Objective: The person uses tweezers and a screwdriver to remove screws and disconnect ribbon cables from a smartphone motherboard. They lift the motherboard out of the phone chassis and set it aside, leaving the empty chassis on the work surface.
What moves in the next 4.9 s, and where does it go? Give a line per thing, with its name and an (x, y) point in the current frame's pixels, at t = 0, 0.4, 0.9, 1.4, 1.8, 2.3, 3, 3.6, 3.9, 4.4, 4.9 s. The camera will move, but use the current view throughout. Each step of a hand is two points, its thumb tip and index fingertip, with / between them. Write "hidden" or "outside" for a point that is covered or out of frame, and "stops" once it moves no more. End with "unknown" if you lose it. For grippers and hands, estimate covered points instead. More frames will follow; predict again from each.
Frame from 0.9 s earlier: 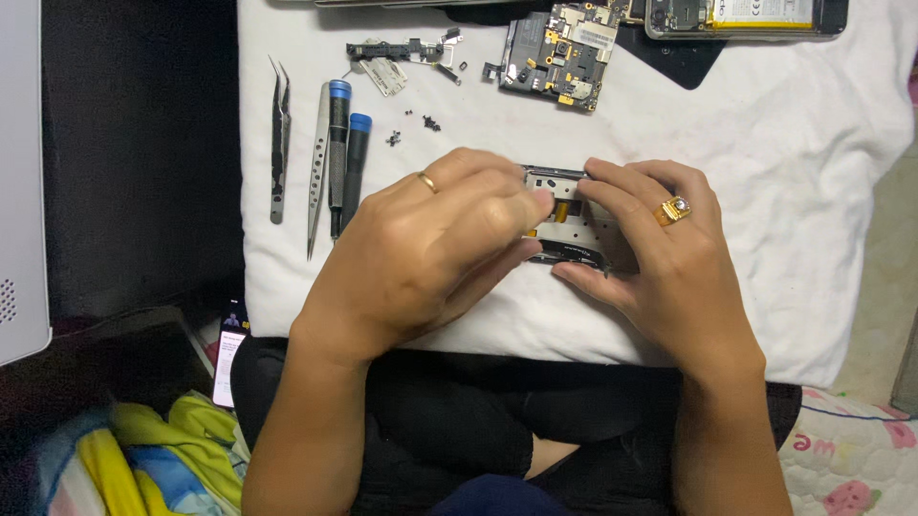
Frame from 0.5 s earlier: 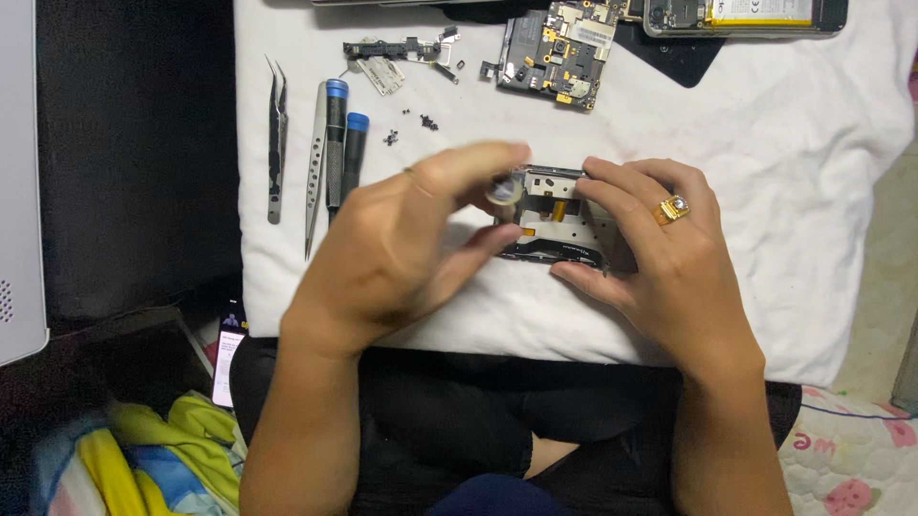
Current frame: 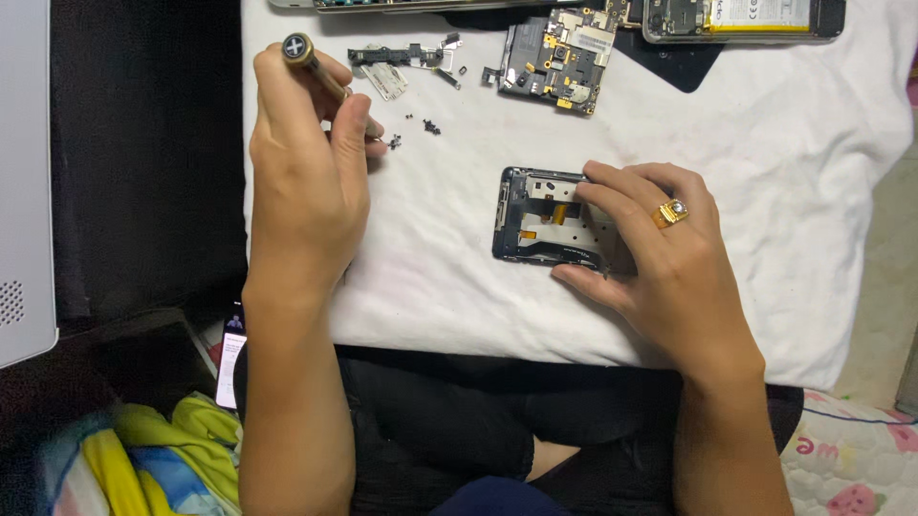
gold-handled precision screwdriver: (328, 83) (333, 87) (328, 102) (477, 140) (479, 139) (487, 147) (498, 182) hidden hidden hidden (510, 206)
left hand: (351, 91)/(334, 81) (353, 92)/(338, 80) (370, 102)/(339, 96) (491, 160)/(473, 96) (489, 162)/(475, 96) (495, 165)/(486, 102) (506, 197)/(508, 135) (508, 214)/(548, 180) (505, 219)/(555, 182) (525, 212)/(549, 182) (518, 207)/(547, 159)

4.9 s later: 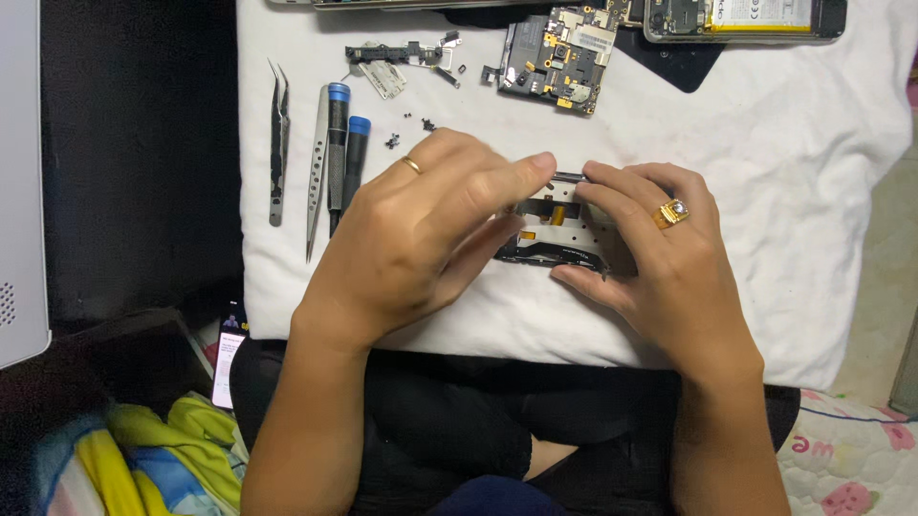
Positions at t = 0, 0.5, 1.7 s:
gold-handled precision screwdriver: (511, 208) (507, 208) (331, 92)
left hand: (519, 208)/(549, 161) (511, 213)/(543, 167) (360, 91)/(341, 82)

